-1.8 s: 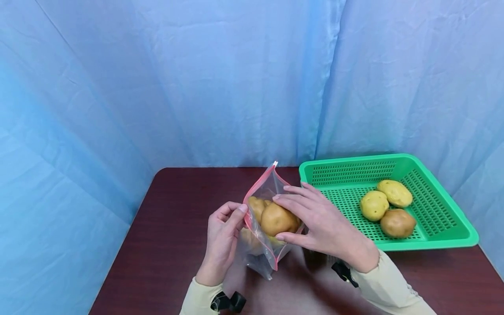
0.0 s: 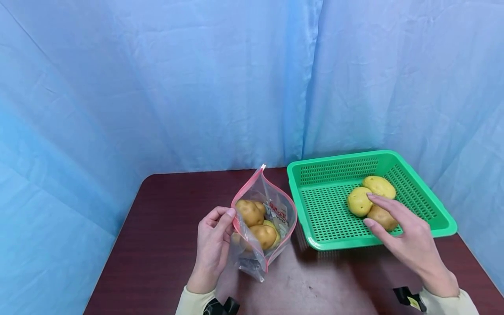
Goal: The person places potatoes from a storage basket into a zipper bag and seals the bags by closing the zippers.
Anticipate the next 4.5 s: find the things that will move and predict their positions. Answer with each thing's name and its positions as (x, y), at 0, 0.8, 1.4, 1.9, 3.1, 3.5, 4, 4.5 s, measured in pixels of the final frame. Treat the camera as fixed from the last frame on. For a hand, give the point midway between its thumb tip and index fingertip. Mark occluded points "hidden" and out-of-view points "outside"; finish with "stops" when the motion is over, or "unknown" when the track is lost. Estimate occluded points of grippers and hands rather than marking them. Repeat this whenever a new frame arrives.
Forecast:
smooth brown potato: (383, 217) (383, 217) (383, 217) (382, 217) (383, 210) (384, 207) (382, 204) hidden
right hand: (369, 209) (377, 205) (378, 205) (375, 208) (379, 207) (380, 205) (381, 201) unknown

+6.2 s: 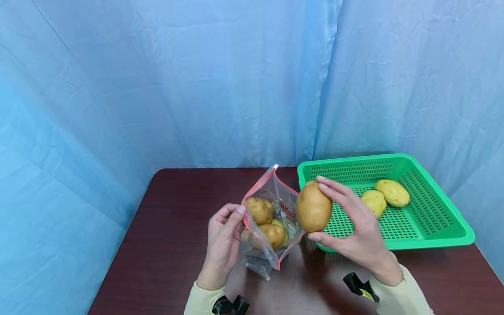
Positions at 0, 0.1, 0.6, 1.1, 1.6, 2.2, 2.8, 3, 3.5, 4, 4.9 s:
smooth brown potato: hidden (309, 207) (286, 212) (277, 213) (272, 213) (284, 220) stops

